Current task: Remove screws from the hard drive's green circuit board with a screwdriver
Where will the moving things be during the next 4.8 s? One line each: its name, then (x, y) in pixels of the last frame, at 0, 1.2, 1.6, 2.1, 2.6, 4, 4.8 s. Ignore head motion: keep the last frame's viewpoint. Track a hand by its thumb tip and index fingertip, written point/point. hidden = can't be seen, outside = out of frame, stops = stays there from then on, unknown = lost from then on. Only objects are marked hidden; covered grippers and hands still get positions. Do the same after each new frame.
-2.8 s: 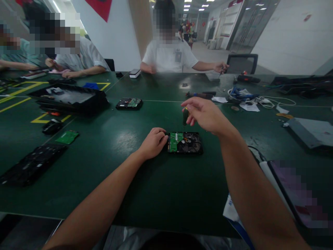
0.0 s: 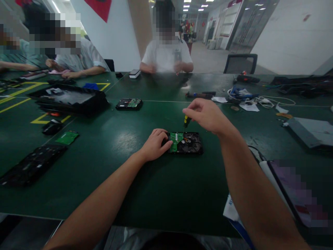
left hand: (171, 142)/(167, 142) (171, 142)/(171, 134) (171, 142)/(174, 135) (171, 142)/(174, 139) (173, 146)/(174, 139) (175, 155)/(174, 139) (175, 155)/(174, 139)

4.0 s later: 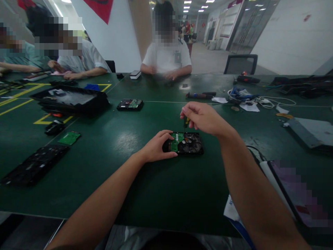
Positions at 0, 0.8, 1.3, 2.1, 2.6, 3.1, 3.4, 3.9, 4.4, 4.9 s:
black and yellow screwdriver: (187, 122) (187, 122) (185, 120) (182, 121) (183, 122) (182, 115) (181, 113) (181, 114) stops
hard drive with green circuit board: (184, 143) (184, 143) (184, 143) (182, 137) (183, 133) stops
left hand: (176, 155)/(175, 140) (176, 156)/(175, 140) (177, 156)/(178, 139) (189, 158)/(175, 141) (191, 157)/(190, 144) (184, 117)/(185, 110) (186, 115)/(185, 111) (186, 111)/(186, 110) (184, 108)/(184, 108) (186, 109)/(188, 110)
right hand: (181, 109)/(183, 116) (181, 109)/(183, 115) (181, 109)/(184, 113) (174, 111)/(179, 113) (174, 112)/(181, 114) (178, 113)/(186, 112) (183, 109)/(190, 108) (196, 76)/(199, 84) (195, 120)/(198, 122) (192, 134)/(193, 127)

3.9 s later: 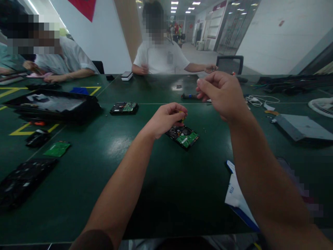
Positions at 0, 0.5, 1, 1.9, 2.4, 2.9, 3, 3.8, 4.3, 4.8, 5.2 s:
right hand: (195, 79)/(199, 87) (193, 121)/(196, 123) (191, 135)/(191, 128) (190, 135)/(192, 133) (190, 135)/(193, 132) (190, 135)/(192, 132) (190, 135)/(193, 133) (211, 130)/(209, 125) (204, 130)/(202, 128) stops

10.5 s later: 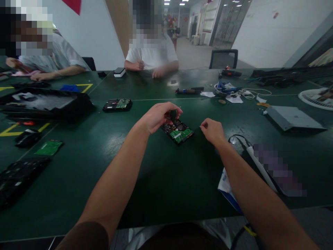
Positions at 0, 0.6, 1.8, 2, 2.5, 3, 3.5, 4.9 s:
right hand: (202, 125)/(202, 126) (203, 123)/(203, 124) (206, 125)/(205, 126) (205, 124)/(206, 126) (205, 125)/(205, 126) (208, 124)/(207, 125) (205, 125)/(206, 127) (192, 130)/(193, 131)

